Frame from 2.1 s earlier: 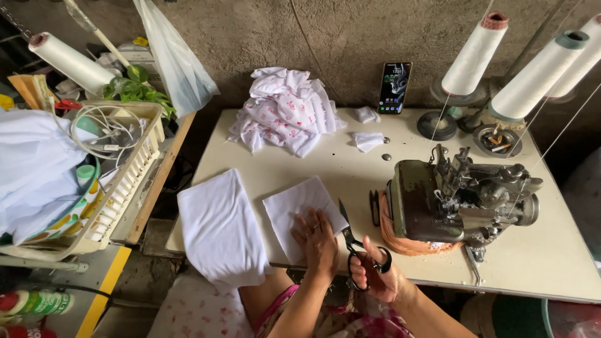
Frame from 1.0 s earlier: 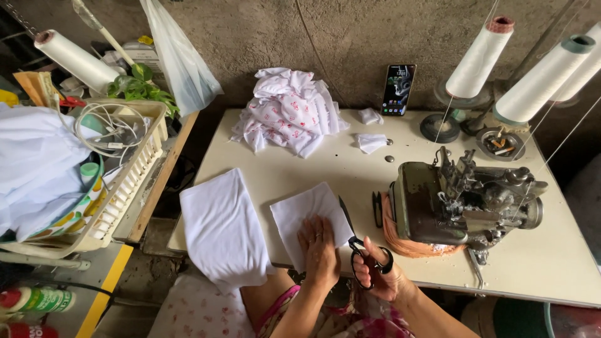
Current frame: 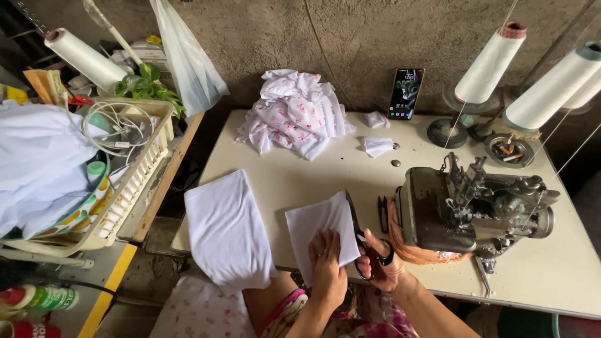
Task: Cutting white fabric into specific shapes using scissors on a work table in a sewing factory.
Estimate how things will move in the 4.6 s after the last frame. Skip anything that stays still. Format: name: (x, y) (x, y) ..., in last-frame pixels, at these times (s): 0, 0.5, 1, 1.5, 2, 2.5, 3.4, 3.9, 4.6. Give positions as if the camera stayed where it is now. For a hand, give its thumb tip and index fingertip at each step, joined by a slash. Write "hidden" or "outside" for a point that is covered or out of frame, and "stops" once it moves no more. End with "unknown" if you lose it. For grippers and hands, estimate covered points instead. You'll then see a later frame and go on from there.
black tailor scissors: (361, 236) (355, 224) (353, 188) stops
small white fabric piece: (321, 230) (317, 234) (301, 212) (300, 210) (303, 214) (326, 229) (309, 208) (304, 212) (312, 215)
small white fabric piece: (321, 228) (324, 228) (320, 211) (320, 208) (316, 208) (313, 212) (271, 181) (223, 216) (220, 217)
left hand: (338, 259)/(335, 233) (338, 253)/(334, 233) (309, 227)/(316, 210) (312, 224)/(317, 209) (327, 230)/(322, 223) (312, 210)/(301, 217) (242, 174)/(244, 180) (247, 223)/(227, 213) (292, 205)/(284, 196)
right hand: (366, 230)/(364, 253) (359, 216)/(360, 234) (353, 206)/(365, 203) (323, 219)/(330, 222) (328, 224)/(326, 220) (345, 234)/(348, 215) (305, 236)/(312, 201) (313, 207)/(314, 185) (321, 191)/(300, 167)

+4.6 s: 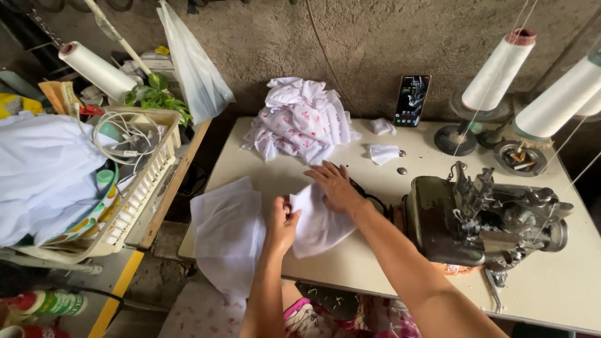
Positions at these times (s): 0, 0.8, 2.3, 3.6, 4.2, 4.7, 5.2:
small white fabric piece: (319, 222) (315, 233) (310, 240) (310, 238) (308, 238) (310, 236) (313, 243)
left hand: (299, 212)/(291, 203) (291, 276)/(299, 274) (297, 269)/(301, 260) (282, 238)/(279, 243) (322, 244)/(312, 225) (313, 243)/(305, 223) (309, 248)/(301, 237)
right hand: (328, 198)/(307, 173) (368, 264)/(356, 261) (352, 263)/(331, 255) (333, 217)/(335, 219) (328, 216)/(338, 218) (317, 249)/(317, 219) (366, 218)/(369, 210)

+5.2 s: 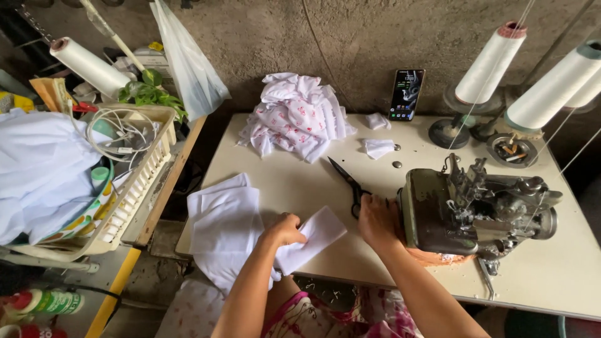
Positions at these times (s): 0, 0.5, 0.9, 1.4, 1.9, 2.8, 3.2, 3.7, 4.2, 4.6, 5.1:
black tailor scissors: (357, 188) (358, 256) (374, 269) (365, 266) (356, 254) (360, 254) (364, 254) (366, 258) (364, 250) (364, 245) (362, 241)
small white fabric piece: (310, 238) (301, 233) (290, 195) (293, 199) (306, 204) (315, 200) (322, 202) (322, 209) (325, 215) (330, 220) (331, 221)
left hand: (307, 243)/(298, 233) (294, 224)/(287, 196) (280, 199)/(264, 175) (284, 202)/(266, 178) (305, 222)/(271, 181) (317, 222)/(276, 183) (329, 227)/(287, 184) (315, 217)/(298, 195) (322, 223)/(296, 191) (326, 231)/(301, 195) (322, 227)/(307, 208)
right hand: (362, 212)/(365, 205) (360, 256)/(361, 272) (419, 279)/(385, 302) (406, 276)/(384, 309) (401, 262)/(372, 296) (405, 274)/(364, 289) (405, 269)/(361, 273) (389, 273)/(375, 291) (382, 264)/(373, 284) (408, 256)/(369, 287) (406, 266)/(350, 264)

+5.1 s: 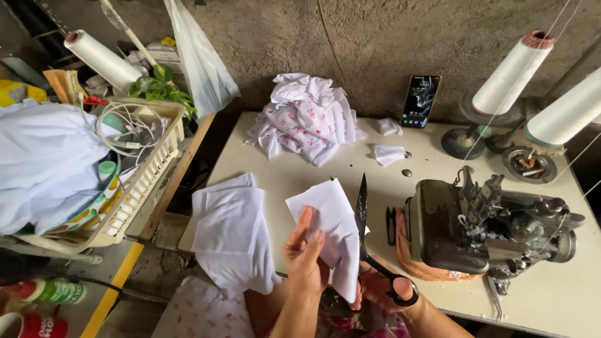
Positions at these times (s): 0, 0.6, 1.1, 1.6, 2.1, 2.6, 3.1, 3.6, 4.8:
black tailor scissors: (362, 253) (362, 257) (347, 210) (351, 220) stops
small white fabric piece: (331, 233) (329, 242) (328, 236) (383, 294) (600, 297) (588, 281) (579, 290) stops
small white fabric piece: (228, 220) (228, 220) (228, 220) (228, 220) (228, 220) (229, 222) (253, 226) (297, 244) (303, 234)
left hand: (322, 236)/(308, 215) (325, 245)/(310, 219) (326, 255)/(327, 242) (372, 294)/(379, 282) (352, 290)/(353, 265) (245, 257)/(241, 237) (244, 227)/(247, 216) (265, 253)/(269, 245) (273, 249)/(277, 243)
right hand: (407, 283)/(349, 276) (396, 283)/(347, 280) (347, 235)/(360, 233) (418, 258)/(371, 260) outside (544, 324)/(553, 300) (339, 269)/(336, 218) (323, 224)/(329, 225) (339, 231)/(332, 227)

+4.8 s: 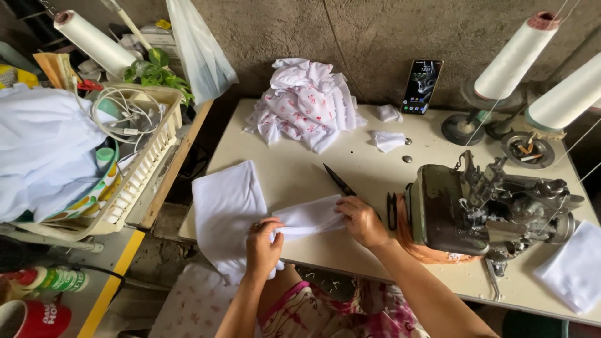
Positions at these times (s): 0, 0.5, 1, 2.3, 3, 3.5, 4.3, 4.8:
small white fabric piece: (308, 217) (300, 187) (314, 222) (307, 221) (315, 229) (314, 227) stops
left hand: (279, 232)/(283, 226) (261, 203)/(266, 186) (291, 256)/(292, 255) (316, 269)/(295, 222) (286, 246)/(286, 249) (286, 230)/(284, 235) (317, 231)/(315, 216) (318, 235)/(309, 214)
right hand: (342, 215)/(336, 211) (344, 183)/(333, 176) (347, 229)/(348, 228) (311, 243)/(311, 203) (354, 246)/(336, 234) (337, 217)/(345, 210) (338, 217)/(343, 207) (322, 243)/(323, 211)

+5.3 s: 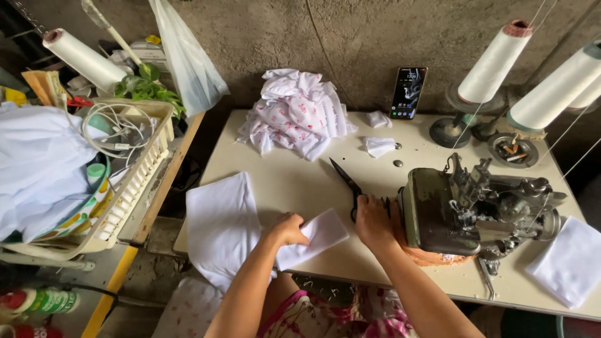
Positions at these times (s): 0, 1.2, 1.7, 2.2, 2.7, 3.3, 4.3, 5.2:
black tailor scissors: (357, 190) (345, 266) (340, 249) (341, 254) (345, 255) (347, 250) (360, 271) (374, 278)
small white fabric piece: (312, 239) (271, 199) (287, 203) (284, 198) (290, 205) (300, 211) (304, 222) (323, 230)
left hand: (309, 247)/(301, 234) (268, 203)/(250, 176) (295, 219)/(265, 178) (299, 220)/(266, 176) (305, 227)/(271, 185) (316, 237)/(281, 188) (282, 236)/(275, 219) (324, 246)/(300, 200)
right hand: (364, 215)/(361, 205) (382, 277)/(352, 294) (383, 261)/(352, 288) (376, 273)/(358, 293) (369, 273)/(368, 293) (386, 261)/(353, 286) (379, 307)/(372, 305) (372, 305)/(357, 294)

